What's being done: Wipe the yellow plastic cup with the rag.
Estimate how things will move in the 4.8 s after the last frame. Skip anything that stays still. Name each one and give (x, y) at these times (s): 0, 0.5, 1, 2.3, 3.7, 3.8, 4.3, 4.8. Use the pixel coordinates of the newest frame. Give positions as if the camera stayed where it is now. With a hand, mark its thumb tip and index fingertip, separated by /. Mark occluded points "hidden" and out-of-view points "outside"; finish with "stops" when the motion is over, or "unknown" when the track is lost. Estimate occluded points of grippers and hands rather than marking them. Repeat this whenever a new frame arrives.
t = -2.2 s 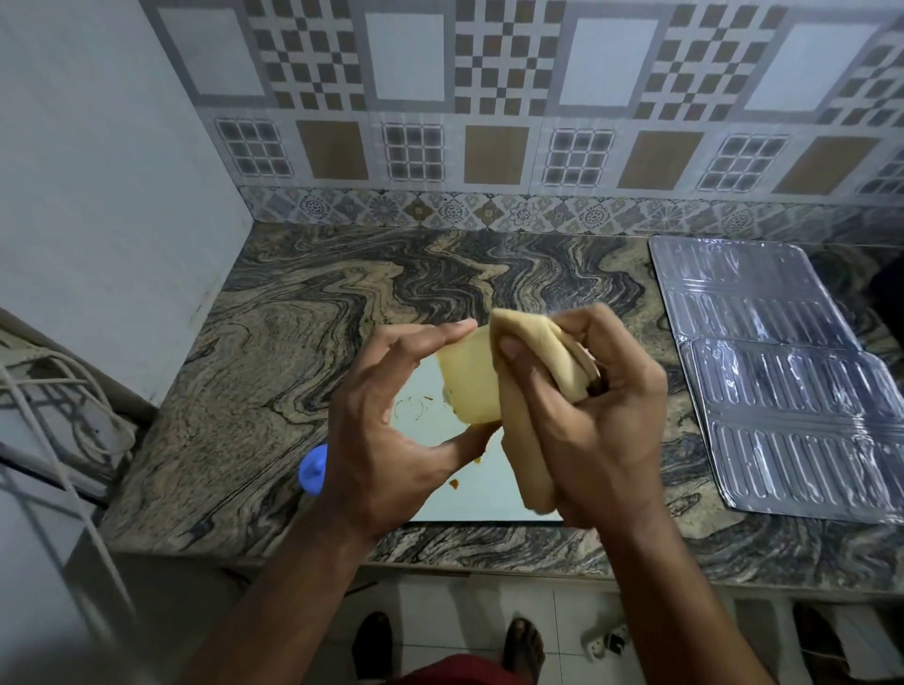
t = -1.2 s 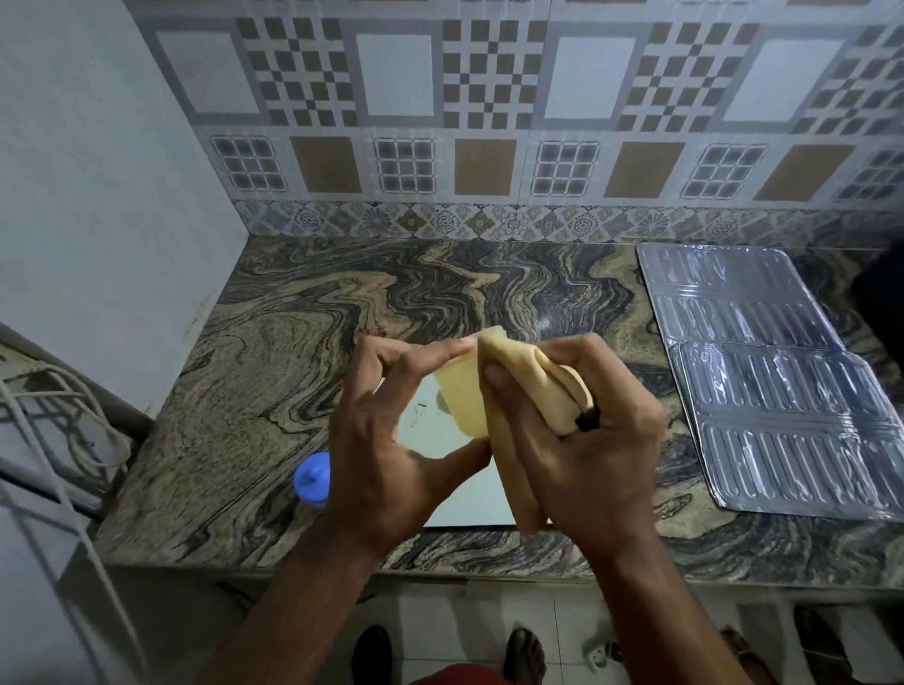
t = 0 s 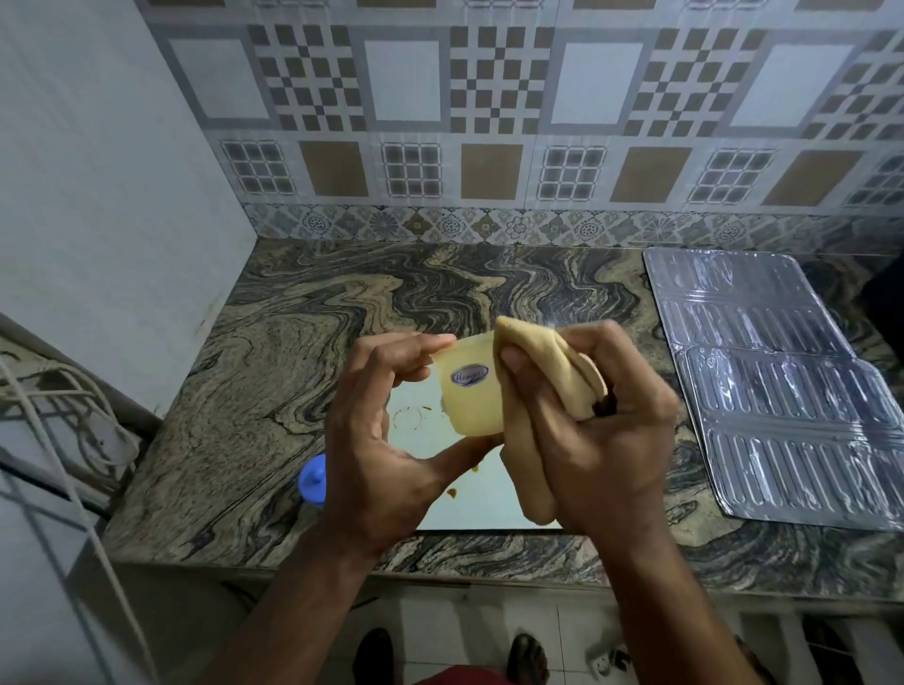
yellow plastic cup: (473, 383) (472, 361) (483, 382) (490, 375) (487, 387) (494, 390) (450, 351) (477, 381)
tan rag: (535, 398) (551, 435) (544, 409) (570, 392) (564, 408) (568, 407) (557, 429) (567, 430)
left hand: (501, 420)/(443, 335) (491, 417)/(430, 325) (500, 423)/(457, 340) (504, 432)/(435, 351) (496, 400)/(469, 341) (497, 396)/(477, 342) (453, 372)/(452, 335) (488, 420)/(451, 340)
right hand: (514, 348)/(539, 364) (539, 387)/(558, 386) (526, 356)/(547, 364) (550, 333)/(565, 345) (544, 349)/(557, 350) (549, 344)/(559, 347) (561, 375)/(578, 376) (543, 354)/(554, 360)

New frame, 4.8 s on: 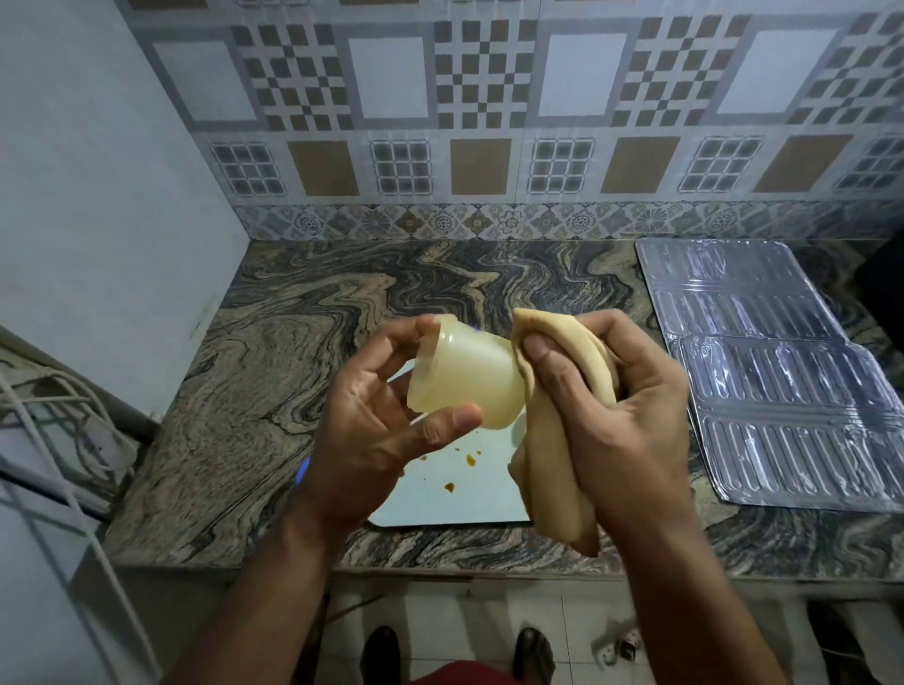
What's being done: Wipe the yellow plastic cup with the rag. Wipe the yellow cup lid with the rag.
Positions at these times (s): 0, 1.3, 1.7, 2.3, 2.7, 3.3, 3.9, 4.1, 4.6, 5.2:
yellow plastic cup: (466, 373) (481, 342) (467, 360) (323, 382) (327, 414) stops
yellow cup lid: (462, 394) (462, 394) (462, 394) (462, 394) (462, 394) (462, 394) (483, 374) (474, 356) (458, 377) (480, 426)
tan rag: (552, 417) (547, 384) (542, 398) (513, 416) (494, 436) (523, 431) (582, 463) (571, 451) (510, 416) (516, 372)
left hand: (474, 410)/(438, 333) (511, 381)/(449, 342) (498, 400)/(457, 315) (352, 408)/(322, 355) (343, 437)/(328, 391) (413, 402)/(414, 375) (475, 375)/(476, 377) (457, 352)/(463, 354) (430, 374)/(453, 367) (461, 397)/(471, 410)
right hand: (527, 343)/(539, 348) (538, 331)/(546, 341) (513, 320)/(517, 333) (496, 345)/(498, 355) (475, 361)/(478, 369) (515, 364)/(515, 373) (573, 398)/(573, 398) (568, 392)/(570, 393) (499, 379)/(513, 374) (492, 337)/(524, 349)

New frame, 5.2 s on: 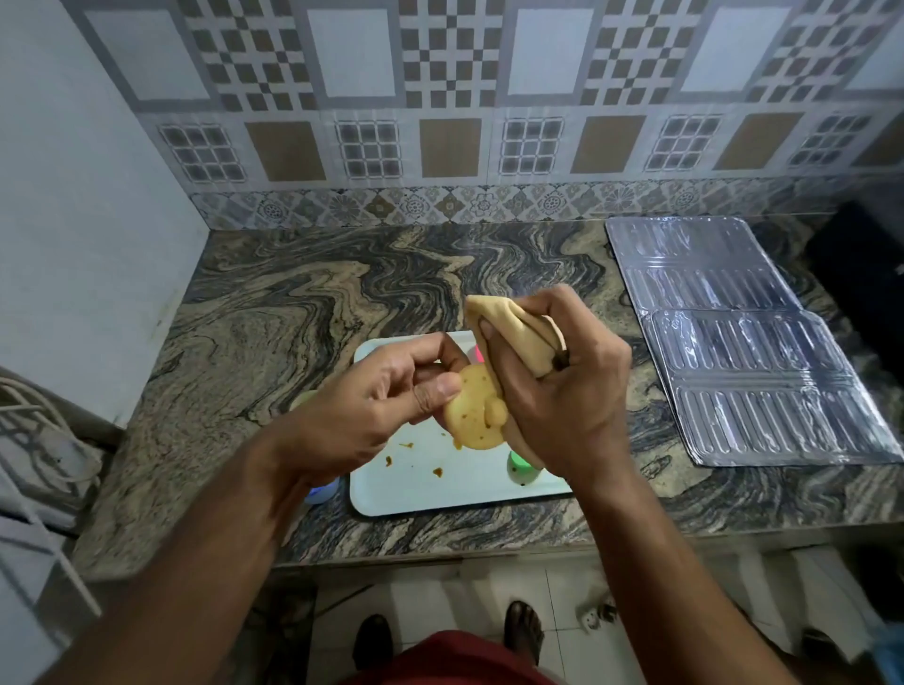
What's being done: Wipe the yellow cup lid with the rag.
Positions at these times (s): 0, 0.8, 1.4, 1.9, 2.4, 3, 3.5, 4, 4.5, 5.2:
yellow cup lid: (475, 407) (441, 381) (431, 315) (437, 319) (416, 336) (420, 329) (438, 402) (407, 348) (418, 360) (397, 334)
tan rag: (508, 350) (493, 385) (493, 367) (490, 344) (498, 349) (467, 370) (465, 357) (491, 374) (480, 343) (492, 381)
left hand: (455, 379)/(464, 392) (416, 355)/(437, 368) (402, 321)/(438, 306) (445, 350)/(452, 319) (411, 348)/(428, 322) (432, 351)/(437, 323) (435, 409)/(453, 386) (407, 359)/(425, 336) (422, 370)/(431, 361) (392, 339)/(401, 328)
right hand: (484, 316)/(515, 327) (474, 341)/(501, 343) (485, 301)/(510, 312) (480, 290)/(513, 306) (493, 282)/(518, 291) (467, 321)/(491, 326) (423, 334)/(459, 329) (489, 329)/(511, 327) (424, 282)/(444, 287) (460, 320)/(478, 306)

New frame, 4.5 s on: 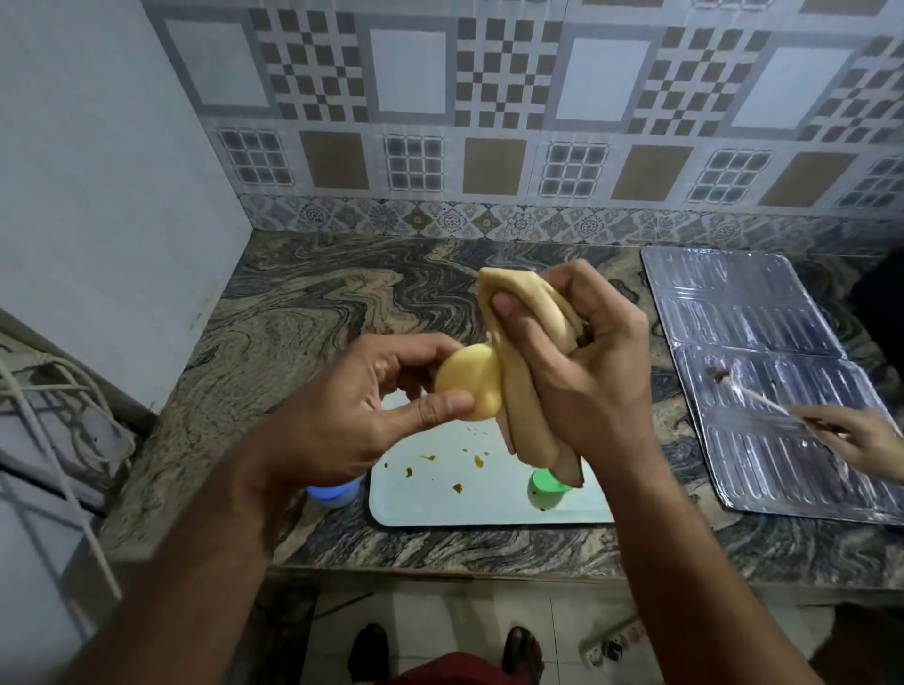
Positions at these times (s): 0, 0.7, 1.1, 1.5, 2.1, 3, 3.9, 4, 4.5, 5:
yellow cup lid: (470, 381) (455, 356) (472, 347) (465, 361) (475, 364) (475, 379) (475, 374) (475, 372) (457, 386) (340, 399)
tan rag: (525, 367) (537, 407) (526, 415) (518, 418) (540, 413) (522, 434) (536, 403) (534, 418) (506, 434) (503, 449)
left hand: (467, 390)/(475, 381) (442, 358)/(447, 345) (460, 371)/(433, 333) (457, 384)/(448, 353) (466, 390)/(448, 369) (456, 376)/(440, 342) (462, 381)/(429, 345) (456, 380)/(429, 346) (463, 396)/(443, 380) (343, 401)/(328, 397)
right hand: (475, 303)/(493, 309) (510, 344)/(528, 331) (506, 346)/(517, 341) (499, 357)/(519, 357) (522, 337)/(537, 348) (510, 359)/(519, 364) (533, 336)/(544, 345) (519, 349)/(525, 355) (489, 374)/(500, 377) (485, 394)/(498, 396)

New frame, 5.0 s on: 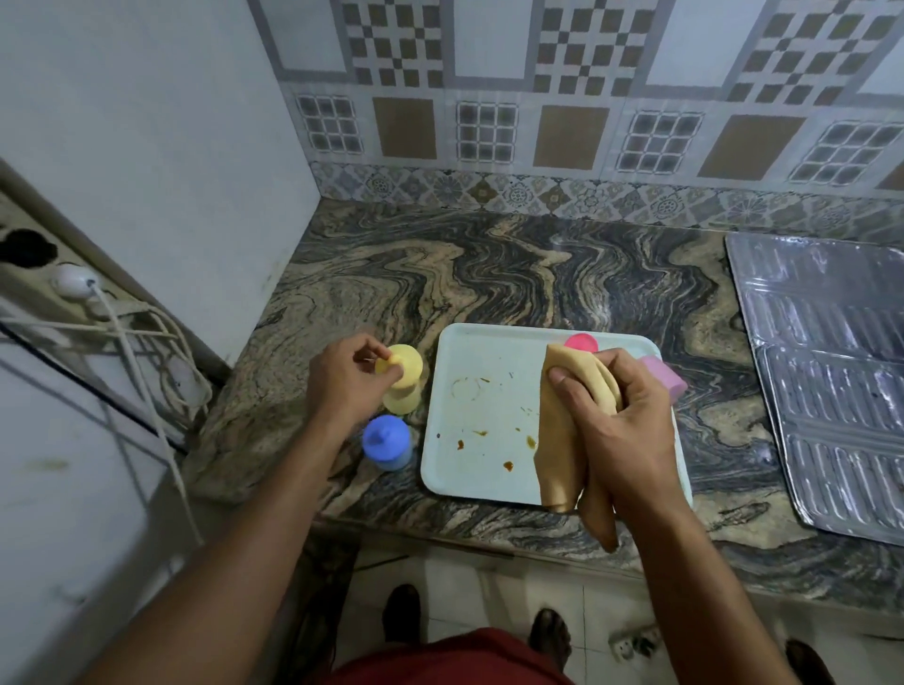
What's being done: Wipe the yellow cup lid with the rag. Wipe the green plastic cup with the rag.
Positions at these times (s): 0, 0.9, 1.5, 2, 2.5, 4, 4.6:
green plastic cup: hidden hidden (618, 422) (618, 422) (637, 420) (631, 402) (655, 404)
tan rag: (569, 431) (561, 446) (759, 499) (791, 564) (807, 580) (715, 447) (723, 425)
left hand: (403, 370)/(389, 364) (399, 384)/(389, 378) (518, 395)/(520, 396) (597, 413)/(663, 400) (627, 443)/(655, 389) (660, 448)/(657, 353) (673, 461)/(661, 358)
right hand: (554, 373)/(567, 377) (549, 385)/(562, 391) (761, 431)/(775, 443) (791, 495)/(803, 504) (802, 511)/(818, 522) (628, 410)/(657, 415) (651, 366)/(669, 382)

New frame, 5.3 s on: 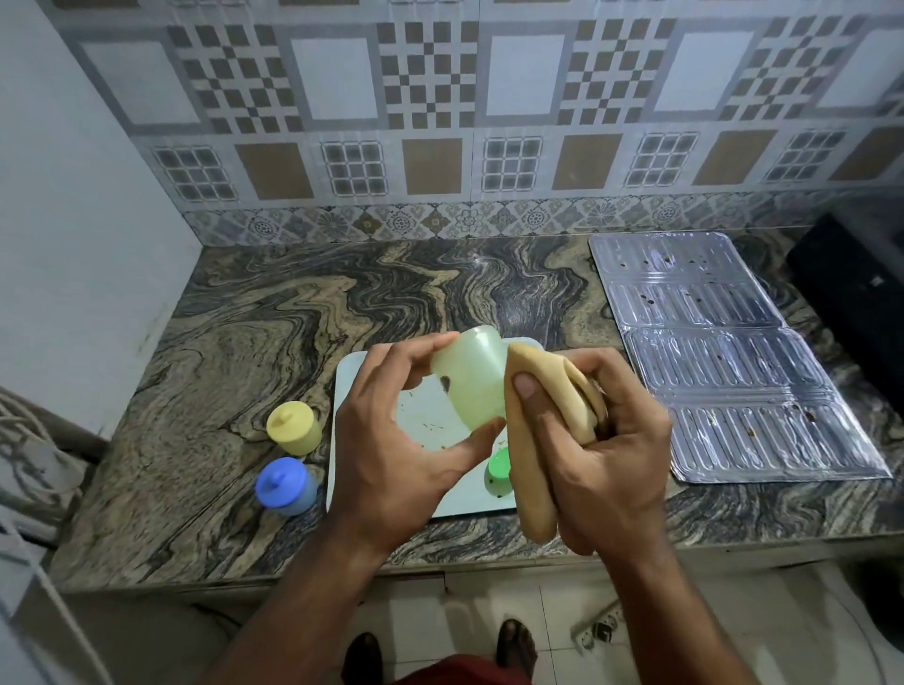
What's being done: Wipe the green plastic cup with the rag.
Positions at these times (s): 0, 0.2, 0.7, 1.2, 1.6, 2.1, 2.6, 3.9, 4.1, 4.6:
green plastic cup: (473, 376) (494, 397) (460, 363) (470, 361) (477, 363) (465, 345) (467, 353) (469, 337) (470, 346) (470, 337)
tan rag: (541, 428) (556, 409) (551, 412) (536, 404) (537, 374) (529, 390) (543, 375) (540, 398) (535, 393) (552, 385)
left hand: (505, 421)/(459, 342) (515, 441)/(480, 348) (476, 417)/(409, 331) (497, 404)/(446, 320) (499, 407)/(429, 327) (492, 386)/(428, 307) (493, 393)/(439, 315) (494, 381)/(437, 294) (497, 388)/(447, 306) (491, 387)/(424, 317)
right hand: (526, 380)/(544, 375) (534, 350)/(554, 362) (552, 352)/(560, 361) (524, 355)/(541, 360) (516, 320)/(525, 318) (521, 339)/(534, 347) (533, 314)/(543, 323) (526, 357)/(542, 351) (521, 344)/(532, 347) (547, 324)/(556, 331)

